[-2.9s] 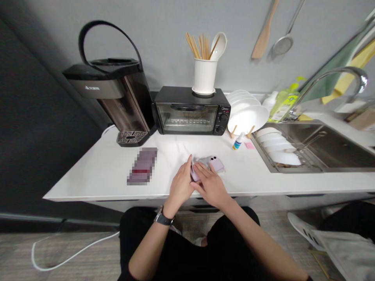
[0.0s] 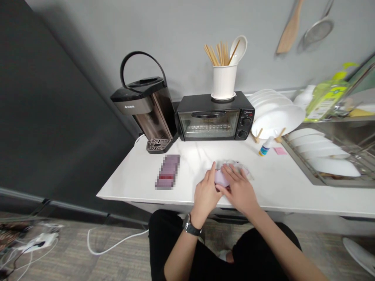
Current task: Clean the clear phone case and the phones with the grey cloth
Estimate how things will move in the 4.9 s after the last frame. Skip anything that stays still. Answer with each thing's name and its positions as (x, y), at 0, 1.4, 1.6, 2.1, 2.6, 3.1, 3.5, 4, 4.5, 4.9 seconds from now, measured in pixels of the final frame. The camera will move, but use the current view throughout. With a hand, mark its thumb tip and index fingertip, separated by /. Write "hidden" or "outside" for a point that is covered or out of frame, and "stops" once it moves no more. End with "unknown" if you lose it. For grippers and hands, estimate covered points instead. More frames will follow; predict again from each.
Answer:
grey cloth: (233, 166) (239, 173) (248, 168) (248, 172) (242, 176) (231, 179) (228, 169) (239, 166) (247, 167) (229, 180)
left hand: (220, 185)/(214, 162) (224, 186)/(214, 161) (226, 186)/(215, 160) (226, 186)/(215, 160) (224, 186)/(215, 161) (221, 186)/(214, 161) (219, 185)/(215, 161) (222, 184)/(214, 161) (227, 187)/(215, 160) (220, 185)/(215, 161)
right hand: (219, 183)/(220, 168) (225, 193)/(222, 176) (233, 177)/(236, 164) (234, 183)/(232, 169) (232, 193)/(227, 178) (221, 200)/(217, 182) (215, 185)/(216, 169) (221, 180)/(225, 163) (233, 177)/(235, 163) (222, 201)/(217, 184)

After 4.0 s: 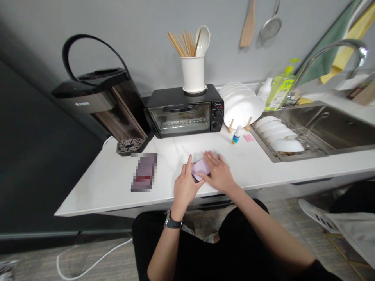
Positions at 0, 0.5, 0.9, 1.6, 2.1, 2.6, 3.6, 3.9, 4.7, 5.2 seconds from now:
lilac smartphone: (204, 167) (205, 166) (208, 165) (206, 166) (208, 166) (208, 165) (207, 166) (206, 159) (210, 161) (212, 160)
grey cloth: (214, 157) (222, 157) (205, 171) (218, 161) (210, 170) (201, 169) hidden hidden hidden (201, 161)
left hand: (200, 176)/(191, 155) (205, 177)/(191, 154) (199, 177)/(191, 155) (204, 177)/(192, 155) (201, 178)/(190, 155) (196, 177)/(190, 156) (203, 177)/(196, 166) (199, 167)/(193, 160) (201, 171)/(201, 166) (199, 174)/(203, 170)
right hand: (199, 172)/(202, 156) (210, 167)/(211, 154) (200, 192)/(195, 176) (207, 181)/(204, 164) (201, 188)/(199, 169) (190, 196)/(191, 171) (229, 160)/(222, 153) (229, 160)/(221, 155) (206, 171)/(197, 160) (197, 180)/(189, 165)

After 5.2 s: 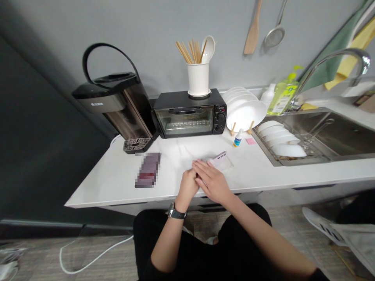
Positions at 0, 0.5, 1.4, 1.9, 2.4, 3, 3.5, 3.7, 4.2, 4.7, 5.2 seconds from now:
grey cloth: (203, 162) (211, 158) (224, 153) (211, 158) (207, 161) (207, 161) (203, 161) (222, 153) (207, 159) (208, 159) (222, 152)
right hand: (198, 179)/(191, 165) (199, 173)/(199, 157) (216, 164)/(213, 151) (203, 174)/(199, 159) (194, 184)/(191, 165) (192, 185)/(192, 164) (188, 189)/(188, 167) (206, 171)/(208, 154) (194, 188)/(193, 165) (193, 183)/(191, 165) (207, 169)/(207, 154)

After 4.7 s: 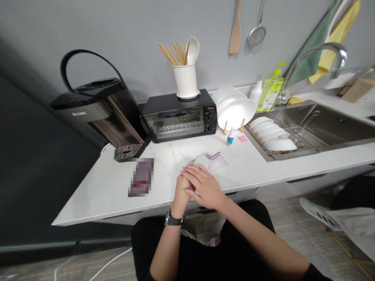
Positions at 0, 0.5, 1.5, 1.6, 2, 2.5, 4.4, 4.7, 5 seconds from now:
grey cloth: (201, 162) (215, 153) (218, 152) (214, 153) (210, 156) (196, 160) (198, 163) (218, 153) (199, 160)
right hand: (188, 187)/(184, 169) (201, 172)/(200, 156) (208, 166)/(205, 153) (205, 170)/(201, 157) (204, 171)/(197, 158) (188, 189)/(184, 168) (188, 190)/(185, 169) (204, 170)/(205, 154) (188, 194)/(185, 170)

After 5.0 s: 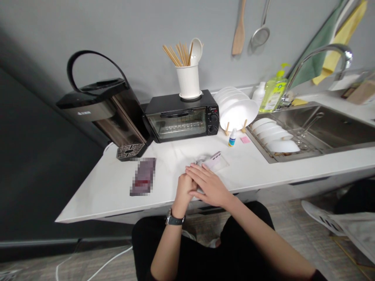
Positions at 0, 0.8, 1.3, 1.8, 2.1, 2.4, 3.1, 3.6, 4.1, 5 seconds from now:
lilac smartphone: (210, 161) (212, 159) (210, 160) (210, 161) (204, 166) (210, 162) (205, 167) (205, 166) (208, 163) (206, 166)
grey cloth: (201, 161) (204, 159) (204, 164) (202, 165) (213, 161) (198, 167) (211, 154) (214, 159) (202, 170) (214, 162)
right hand: (189, 195)/(187, 170) (194, 190)/(190, 167) (187, 195)/(185, 171) (191, 187)/(190, 167) (202, 171)/(200, 157) (190, 185)/(186, 170) (204, 153)/(202, 155) (212, 148)/(209, 152) (195, 161)/(197, 165) (209, 151)/(210, 158)

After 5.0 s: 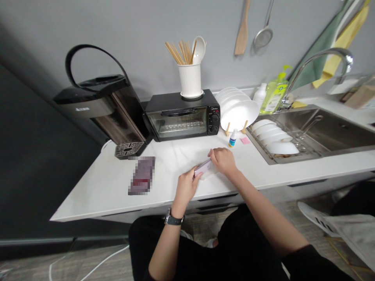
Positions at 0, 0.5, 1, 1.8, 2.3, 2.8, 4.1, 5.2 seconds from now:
lilac smartphone: (206, 166) (205, 166) (211, 161) (205, 166) (210, 162) (213, 166) (209, 173) (213, 167)
grey cloth: (213, 162) (210, 166) (211, 163) (214, 159) (209, 162) (204, 165) hidden hidden
left hand: (201, 173)/(201, 169) (199, 173)/(200, 171) (196, 176)/(200, 176) (200, 173)/(201, 169) (196, 175)/(200, 173) (196, 179)/(200, 178) (199, 181)/(210, 172) (196, 179)/(204, 179)
right hand: (209, 151)/(210, 158) (202, 158)/(204, 162) (183, 178)/(184, 170) (206, 155)/(208, 156) (190, 178)/(191, 167) (184, 199)/(183, 176) (210, 165)/(208, 163) (198, 172)/(192, 166)

